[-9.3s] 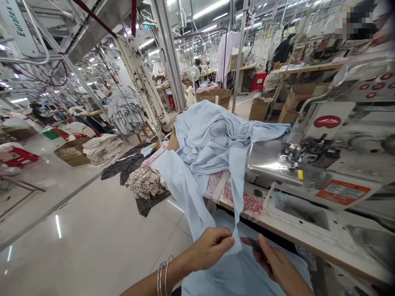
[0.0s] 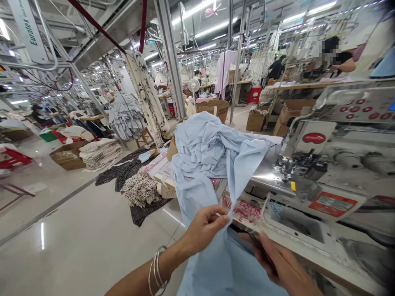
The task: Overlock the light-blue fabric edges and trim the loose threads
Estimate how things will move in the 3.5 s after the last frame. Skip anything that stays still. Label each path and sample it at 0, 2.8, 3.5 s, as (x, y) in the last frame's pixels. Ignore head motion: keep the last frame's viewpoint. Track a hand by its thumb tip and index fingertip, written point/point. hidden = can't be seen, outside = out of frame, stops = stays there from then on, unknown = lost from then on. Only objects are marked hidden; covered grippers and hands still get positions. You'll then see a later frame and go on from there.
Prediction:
black thread snips: (258, 244) hidden (235, 233)
light-blue fabric: (216, 251) (214, 260) (213, 251)
left hand: (234, 216)/(229, 224) (227, 232)/(228, 250) (227, 242)/(218, 259)

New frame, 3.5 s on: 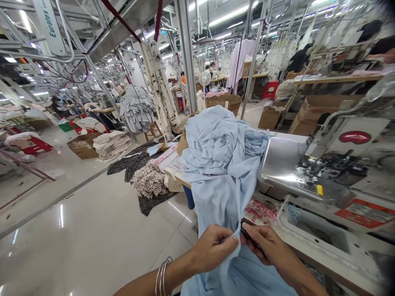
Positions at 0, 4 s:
black thread snips: (248, 231) (266, 248)
light-blue fabric: (225, 247) (229, 261)
left hand: (240, 239)/(230, 255) (243, 218)/(238, 228)
right hand: (240, 221)/(244, 244) (261, 227)/(250, 247)

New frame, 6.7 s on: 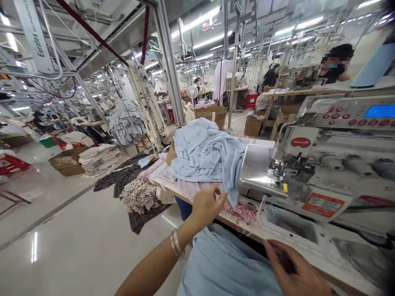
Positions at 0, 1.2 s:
black thread snips: (284, 260) (240, 255)
light-blue fabric: (225, 267) (212, 248)
left hand: (223, 194)/(219, 200) (221, 227)/(222, 227)
right hand: (267, 245)/(269, 241) (243, 248)/(234, 257)

